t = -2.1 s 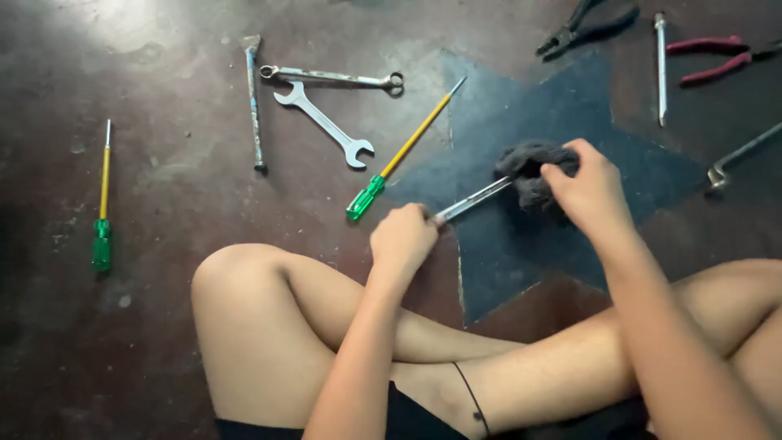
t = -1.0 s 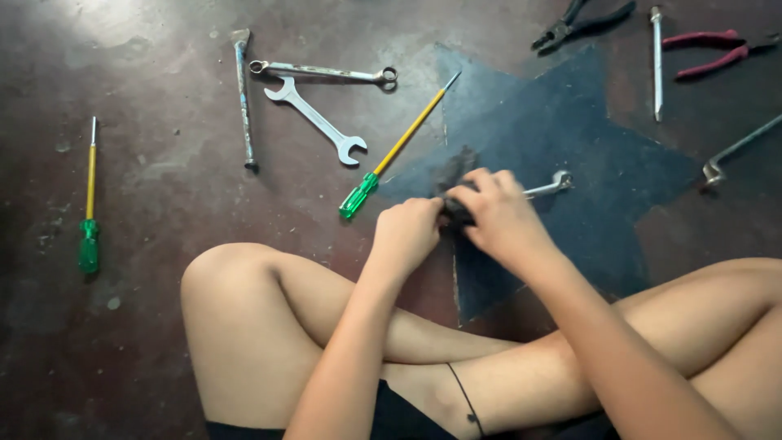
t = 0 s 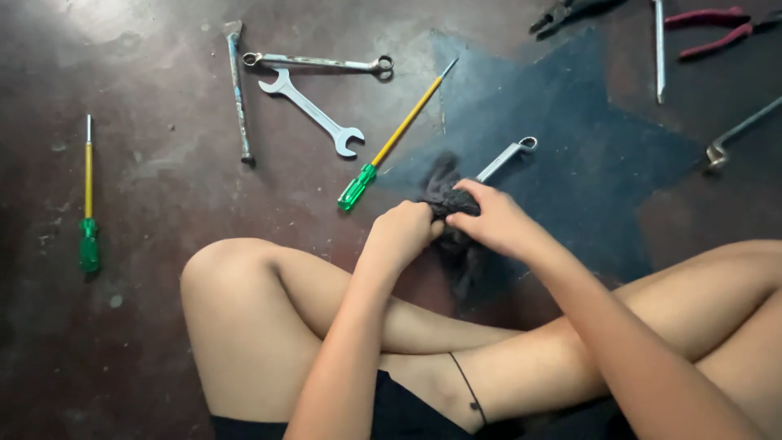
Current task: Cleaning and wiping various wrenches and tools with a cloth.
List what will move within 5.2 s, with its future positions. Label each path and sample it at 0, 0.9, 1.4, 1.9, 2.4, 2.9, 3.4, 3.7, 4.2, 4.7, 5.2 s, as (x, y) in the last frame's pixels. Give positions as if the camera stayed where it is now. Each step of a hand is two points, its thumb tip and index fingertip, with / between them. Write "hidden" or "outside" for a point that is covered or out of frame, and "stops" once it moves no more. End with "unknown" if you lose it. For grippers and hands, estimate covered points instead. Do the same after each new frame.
long silver offset ring wrench: (462, 196) (453, 196) (462, 206) (465, 211) (475, 211) (468, 206) (473, 212) stops
dark grey cloth: (453, 215) (464, 202) (471, 192) (461, 198) (453, 213) (459, 204) (468, 194) (445, 199) (474, 195) (474, 194) (448, 205)
left hand: (443, 224)/(425, 229) (439, 204)/(434, 225) (439, 222)/(435, 235) (439, 224)/(436, 241) (440, 222)/(440, 235) (437, 221)/(436, 239) (442, 225)/(442, 238) (446, 223)/(440, 235) (444, 220)/(440, 227) (446, 223)/(444, 236) (444, 218)/(441, 223)
right hand: (455, 214)/(457, 189) (468, 206)/(471, 188) (499, 188)/(501, 167) (488, 219)/(481, 196) (465, 236)/(458, 216) (481, 204)/(481, 177) (501, 189)/(506, 163) (477, 203)/(472, 178) (509, 192)/(512, 165) (499, 207)/(502, 187) (455, 224)/(453, 199)

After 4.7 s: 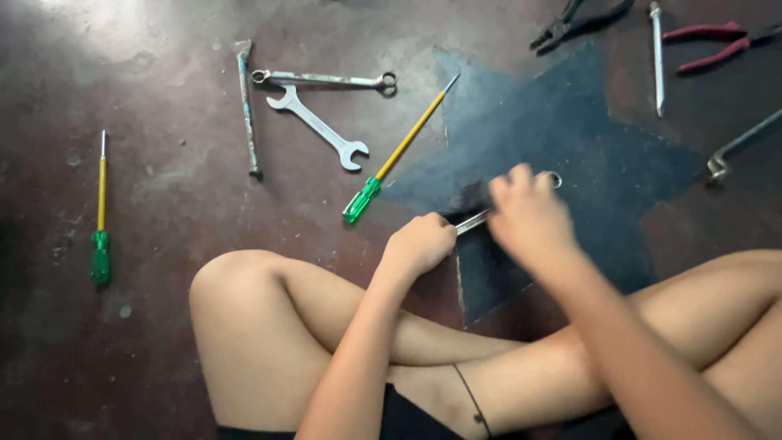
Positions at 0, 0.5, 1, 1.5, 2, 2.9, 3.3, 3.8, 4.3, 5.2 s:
dark grey cloth: (475, 203) (451, 214) (472, 212) (480, 206) (454, 215) (455, 210) (458, 212) (487, 199) (459, 211) (449, 225)
right hand: (500, 216)/(503, 196) (457, 232)/(455, 208) (495, 202)/(494, 179) (506, 210)/(509, 187) (458, 233)/(457, 207) (478, 207)/(467, 188) (485, 205)/(478, 187) (521, 189)/(518, 170) (478, 227)/(471, 204) (467, 230)/(457, 212)

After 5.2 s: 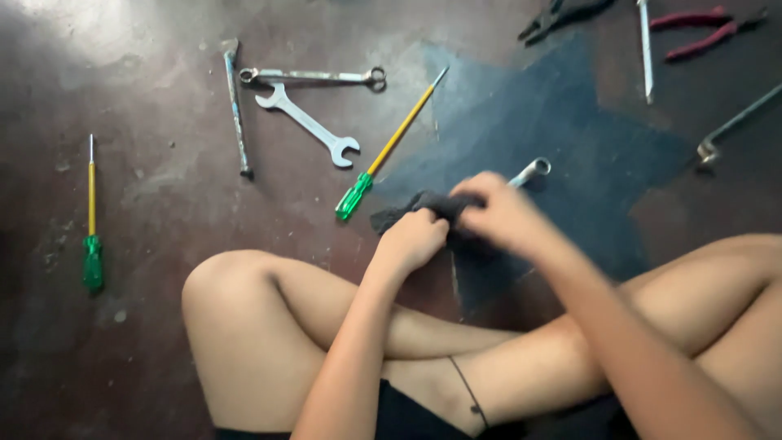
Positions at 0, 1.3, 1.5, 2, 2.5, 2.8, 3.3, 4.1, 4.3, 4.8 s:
long silver offset ring wrench: (472, 210) (460, 205) (459, 199) (460, 196) (462, 195) (459, 195) (450, 197) (456, 202) (460, 190) (454, 199)
dark grey cloth: (442, 215) (489, 185) (464, 190) (456, 203) (478, 169) (465, 185) (457, 183) (449, 200) (474, 162) (455, 201)
left hand: (441, 223)/(437, 230) (447, 219)/(444, 205) (446, 213)/(439, 212) (441, 209)/(437, 214) (444, 210)/(436, 213) (441, 209)/(436, 212) (438, 212)/(433, 230) (440, 224)/(431, 227) (446, 212)/(432, 219) (445, 222)/(434, 229)
right hand: (460, 220)/(449, 202) (510, 179)/(506, 158) (487, 192)/(480, 169) (475, 206)/(463, 184) (505, 171)/(501, 146) (489, 194)/(475, 171) (493, 180)/(490, 156) (475, 211)/(463, 190) (512, 152)/(508, 128) (468, 216)/(459, 197)

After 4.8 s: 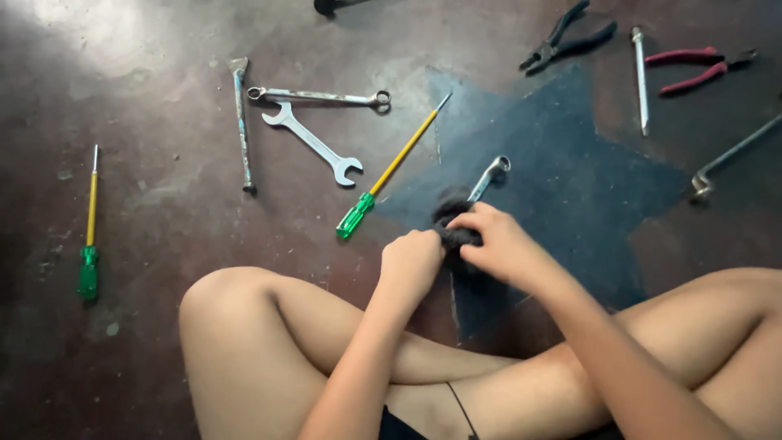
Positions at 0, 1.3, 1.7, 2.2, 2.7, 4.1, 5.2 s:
long silver offset ring wrench: (455, 222) (456, 223) (461, 227) (464, 227) (468, 231) (450, 221) (450, 218)
dark grey cloth: (456, 225) (472, 196) (461, 221) (471, 200) (463, 233) (474, 252) (486, 232)
left hand: (445, 245)/(434, 251) (452, 230)/(451, 238) (457, 237)/(461, 243) (455, 242)/(461, 248) (459, 242)/(461, 248) (428, 239)/(429, 235) (431, 238)/(427, 235)
right hand: (469, 240)/(461, 221) (504, 197)/(506, 178) (484, 203)/(490, 181) (479, 211)/(483, 188) (472, 218)/(468, 202) (504, 203)/(493, 184) (507, 193)/(493, 178)

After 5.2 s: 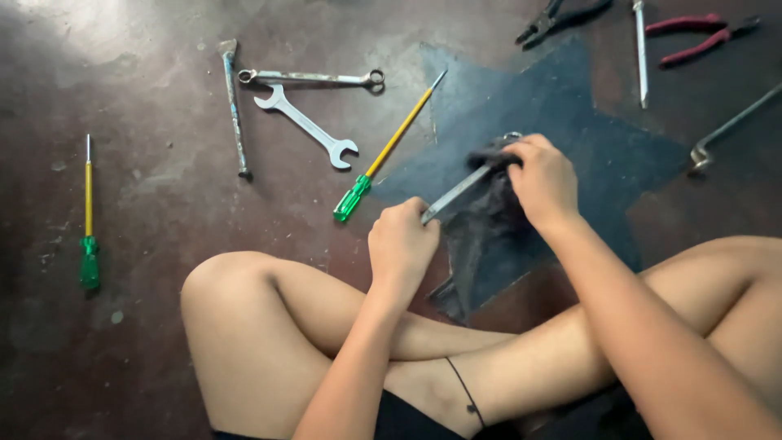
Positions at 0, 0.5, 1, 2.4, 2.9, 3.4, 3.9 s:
long silver offset ring wrench: (450, 197) (446, 199) (458, 196) (432, 168) stops
dark grey cloth: (486, 210) (459, 235) (455, 241) (492, 191) (485, 211) (473, 213) (464, 192)
left hand: (432, 217)/(428, 215) (429, 215)/(428, 210) (444, 225)/(449, 229) (426, 194)/(419, 173) (430, 176)/(429, 190) (456, 243)/(446, 196) (440, 187)/(439, 160)
right hand: (506, 170)/(493, 155) (475, 197)/(464, 183) (465, 211)/(448, 193) (517, 147)/(497, 154) (522, 156)/(524, 147) (503, 199)/(489, 183) (519, 142)/(451, 174)

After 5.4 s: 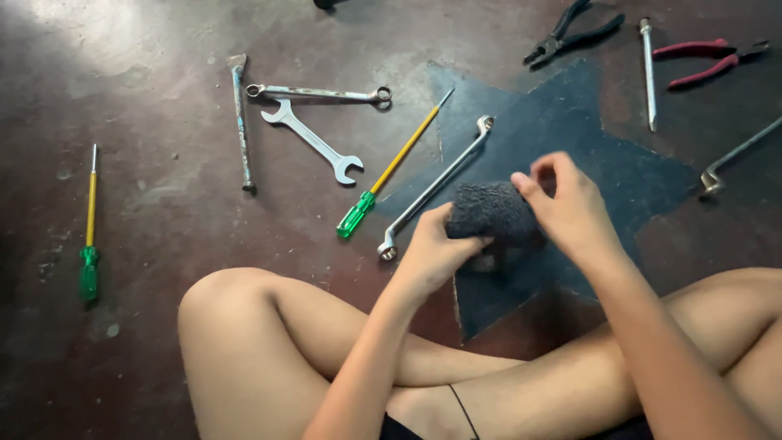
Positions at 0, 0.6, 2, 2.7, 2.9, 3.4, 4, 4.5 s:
long silver offset ring wrench: (436, 186) (436, 186) (438, 203) (451, 206) (465, 208) (518, 208) (541, 194) (535, 187)
dark grey cloth: (492, 216) (476, 196) (555, 164) (550, 179) (487, 214) (517, 200) (588, 171) (526, 196)
left hand: (490, 237)/(487, 217) (463, 191)/(443, 194) (423, 234)/(405, 225) (460, 232)/(459, 244) (474, 233)/(460, 242) (485, 237)/(464, 244) (495, 231)/(466, 235) (509, 232)/(478, 248)
right hand: (520, 169)/(528, 172) (476, 206)/(471, 182) (644, 139)/(554, 122) (609, 156)/(546, 144) (525, 174)/(483, 183) (556, 169)/(517, 166) (644, 161)/(585, 147) (579, 165)/(525, 158)

